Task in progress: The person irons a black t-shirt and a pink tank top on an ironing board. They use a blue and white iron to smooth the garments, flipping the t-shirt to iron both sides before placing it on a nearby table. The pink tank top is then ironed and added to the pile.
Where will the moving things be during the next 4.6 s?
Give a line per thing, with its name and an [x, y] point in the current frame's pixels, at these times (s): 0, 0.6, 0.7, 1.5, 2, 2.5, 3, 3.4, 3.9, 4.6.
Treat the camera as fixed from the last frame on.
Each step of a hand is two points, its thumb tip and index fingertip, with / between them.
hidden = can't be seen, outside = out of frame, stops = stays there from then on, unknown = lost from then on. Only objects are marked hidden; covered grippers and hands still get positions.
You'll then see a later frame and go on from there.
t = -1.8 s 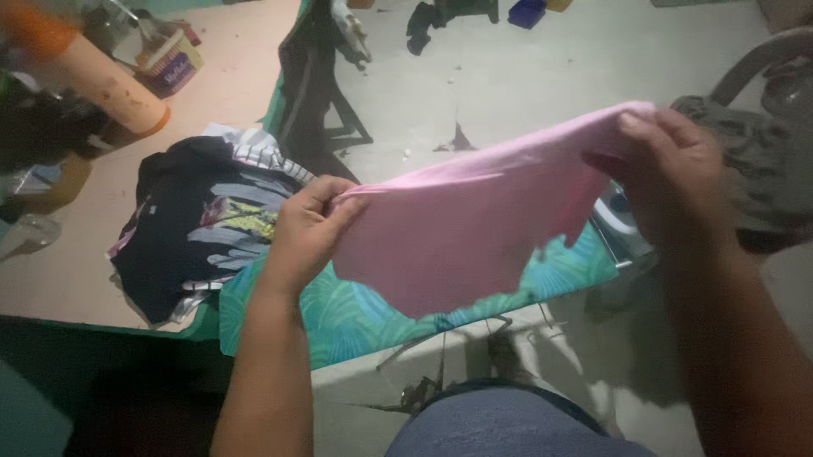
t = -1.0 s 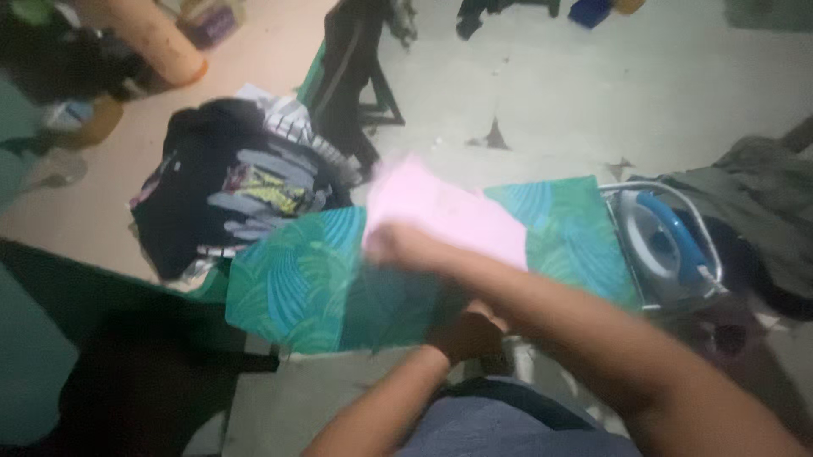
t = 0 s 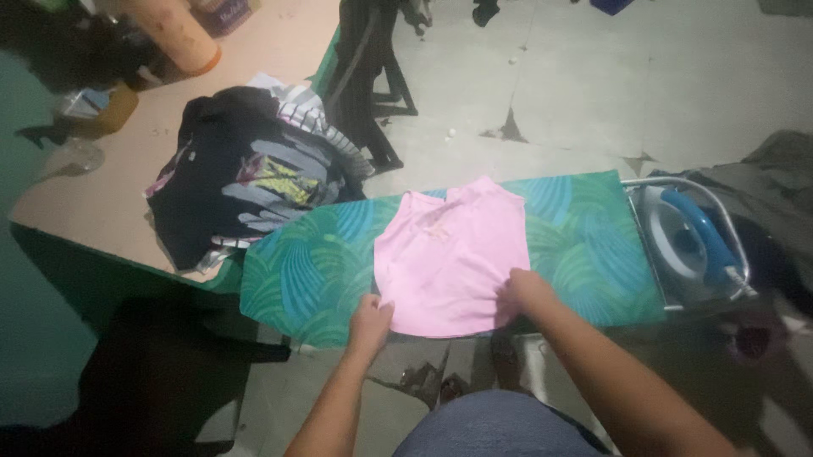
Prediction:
pink tank top: [451, 260] [458, 112] [463, 107] [483, 266] stops
blue and white iron: [686, 237] [686, 237] [686, 237] [686, 237] [686, 237] [686, 224] [646, 231] [549, 263] [543, 236] [501, 280]
left hand: [391, 304]/[382, 303] [328, 88]/[335, 84] [325, 103]/[336, 102] [412, 342]/[413, 336] [447, 279]/[438, 264] [479, 263]/[463, 238] [478, 258]/[461, 236] [442, 269]/[420, 240] [435, 270]/[411, 241] [435, 273]/[411, 244]
right hand: [495, 302]/[512, 294] [594, 92]/[579, 61] [605, 93]/[587, 58] [589, 323]/[577, 301] [634, 255]/[631, 242] [683, 229]/[702, 212] [649, 226]/[667, 209] [549, 257]/[563, 235] [537, 222]/[559, 212] [508, 284]/[504, 254]

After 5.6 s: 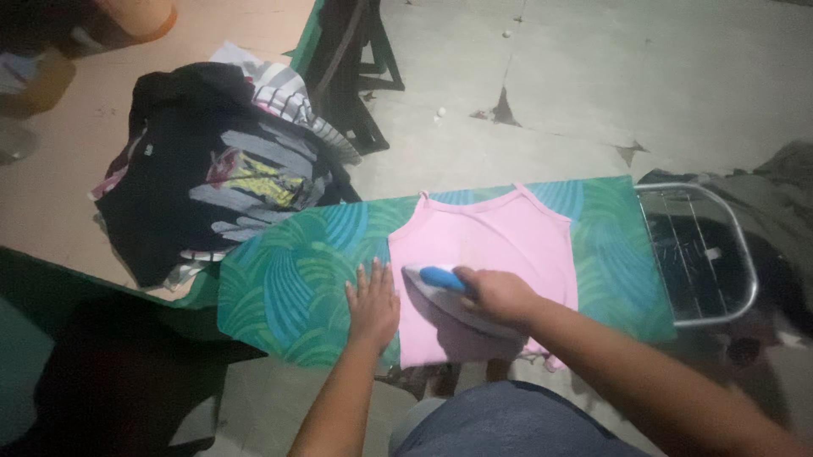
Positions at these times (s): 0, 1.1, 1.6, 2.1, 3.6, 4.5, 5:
pink tank top: [483, 270] [483, 270] [483, 270] [483, 270] [483, 270] [469, 259] [470, 257]
blue and white iron: [460, 298] [521, 288] [523, 275] [534, 272] [690, 240] [691, 254] [691, 254]
left hand: [396, 293]/[388, 262] [450, 295]/[433, 258] [450, 299]/[433, 261] [452, 300]/[434, 262] [431, 272]/[424, 255] [380, 211]/[365, 205] [405, 324]/[390, 324]
right hand: [466, 304]/[459, 274] [525, 285]/[536, 266] [526, 271]/[538, 249] [535, 271]/[542, 251] [693, 239]/[723, 218] [542, 205]/[555, 197] [561, 315]/[570, 312]

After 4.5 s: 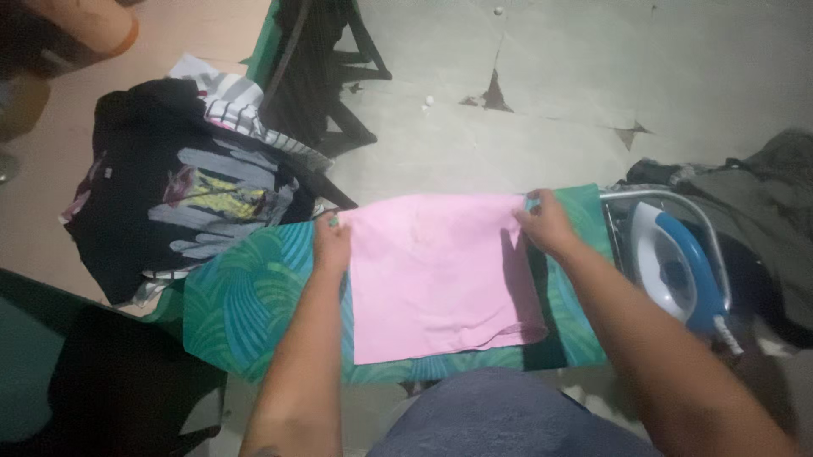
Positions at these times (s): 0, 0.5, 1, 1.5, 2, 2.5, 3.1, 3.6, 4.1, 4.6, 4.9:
blue and white iron: [673, 267] [673, 267] [673, 267] [680, 262] [536, 266] [464, 337] [435, 323] [453, 319] [529, 291] [529, 289] [647, 277]
left hand: [348, 224]/[334, 218] [373, 343]/[358, 342] [378, 340]/[357, 310] [434, 322]/[414, 285] [406, 340]/[379, 307] [390, 357]/[361, 324] [373, 375]/[357, 345] [374, 358]/[352, 326] [412, 330]/[395, 296] stops
right hand: [518, 214]/[534, 203] [537, 331]/[548, 327] [557, 318]/[571, 303] [681, 262]/[719, 246] [545, 277]/[553, 246] [483, 342]/[472, 329] [437, 304]/[440, 305] [462, 312]/[466, 301] [535, 293]/[553, 272] [536, 289]/[549, 270] [647, 270]/[669, 262]

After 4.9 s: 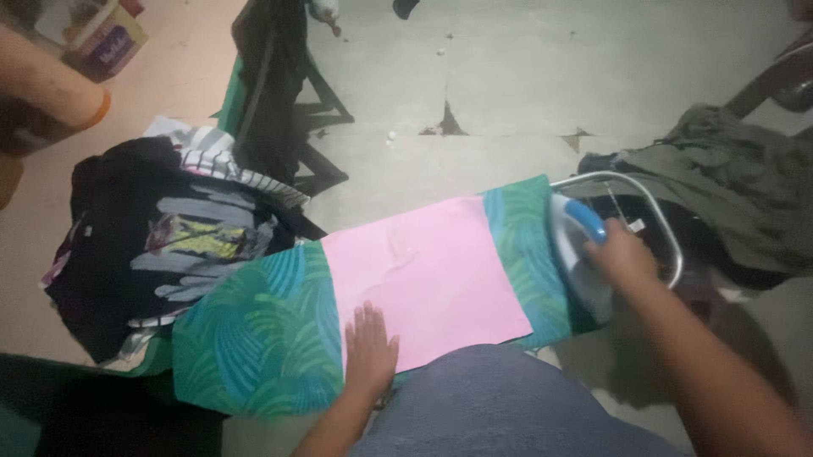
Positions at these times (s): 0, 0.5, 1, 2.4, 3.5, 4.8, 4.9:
pink tank top: [422, 282] [422, 282] [421, 287] [441, 382] [429, 299] [404, 298] [404, 298]
blue and white iron: [587, 250] [613, 236] [609, 238] [609, 238] [609, 238] [459, 302] [478, 274]
left hand: [397, 337]/[375, 307] [394, 339]/[374, 311] [361, 349]/[345, 330] [299, 351]/[310, 339] [355, 275]/[332, 256] [379, 325]/[349, 299] [378, 326]/[347, 302]
right hand: [588, 246]/[605, 236] [601, 229]/[625, 228] [505, 299]/[523, 281] [597, 275]/[583, 273] [552, 225]/[557, 205] [455, 292]/[467, 297] [467, 263]/[489, 263]

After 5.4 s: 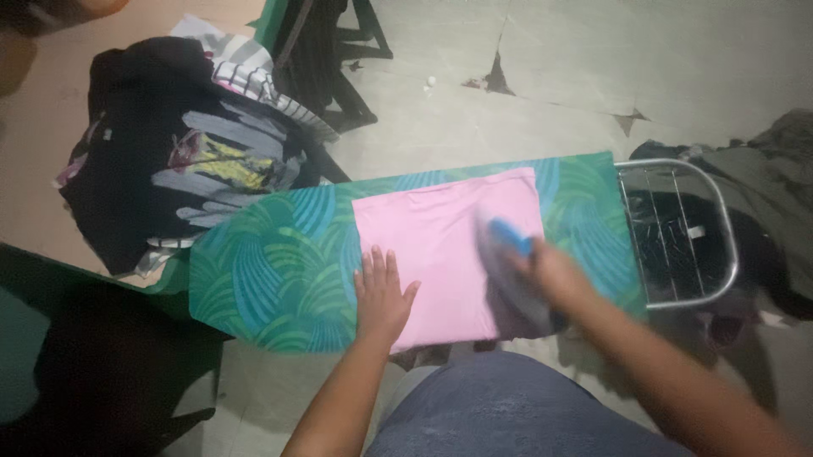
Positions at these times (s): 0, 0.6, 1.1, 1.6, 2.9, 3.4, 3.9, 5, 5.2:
pink tank top: [451, 260] [451, 260] [451, 260] [451, 260] [451, 260] [451, 260] [451, 260] [455, 252] [456, 237]
blue and white iron: [517, 264] [459, 293] [424, 304] [424, 301] [530, 260] [556, 279] [682, 237] [673, 241] [673, 241]
left hand: [417, 283]/[388, 251] [376, 272]/[370, 246] [372, 272]/[365, 245] [369, 276]/[368, 247] [415, 292]/[402, 260] [416, 291]/[403, 258] [418, 289]/[401, 257] [361, 198]/[356, 202] [369, 187]/[355, 178]
right hand: [509, 255]/[531, 259] [458, 295]/[473, 287] [422, 308]/[437, 294] [422, 302]/[436, 292] [522, 241]/[551, 244] [546, 268]/[566, 269] [689, 219]/[705, 216] [539, 192]/[542, 195] [538, 179]/[549, 167]

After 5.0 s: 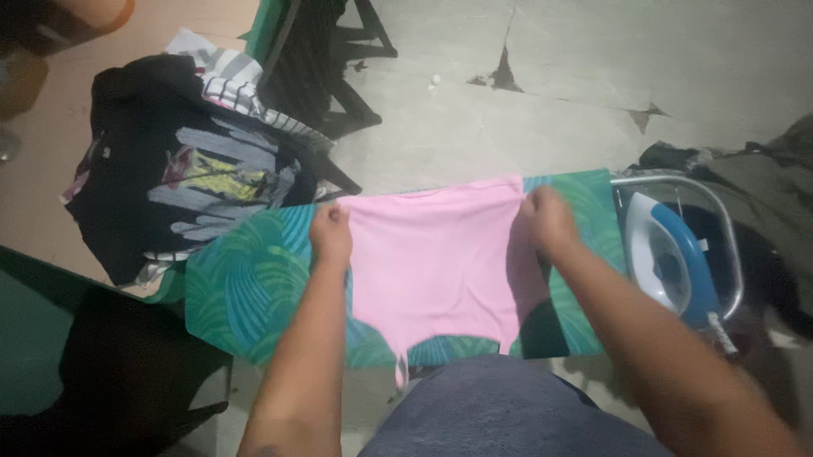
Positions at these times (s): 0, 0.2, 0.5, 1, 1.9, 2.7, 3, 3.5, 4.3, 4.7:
pink tank top: [438, 267] [437, 252] [435, 251] [435, 251] [442, 251] stops
blue and white iron: [669, 260] [669, 260] [648, 237] [648, 237] [455, 303] [490, 287] [461, 301] [476, 300] [673, 247] [670, 250]
left hand: [346, 211]/[341, 213] [352, 200]/[338, 191] [390, 268]/[379, 242] [361, 278]/[346, 265] [358, 295]/[359, 279] [354, 298]/[358, 280] [386, 292]/[374, 270] [419, 325]/[400, 277] [439, 307]/[430, 272] [441, 308]/[438, 280]
right hand: [526, 203]/[531, 205] [525, 190]/[536, 177] [633, 234]/[662, 216] [639, 240]/[665, 236] [458, 310]/[462, 296] [477, 280]/[499, 277] [462, 304]/[478, 294] [483, 306]/[494, 292] [666, 237]/[692, 238] [667, 239]/[690, 239]

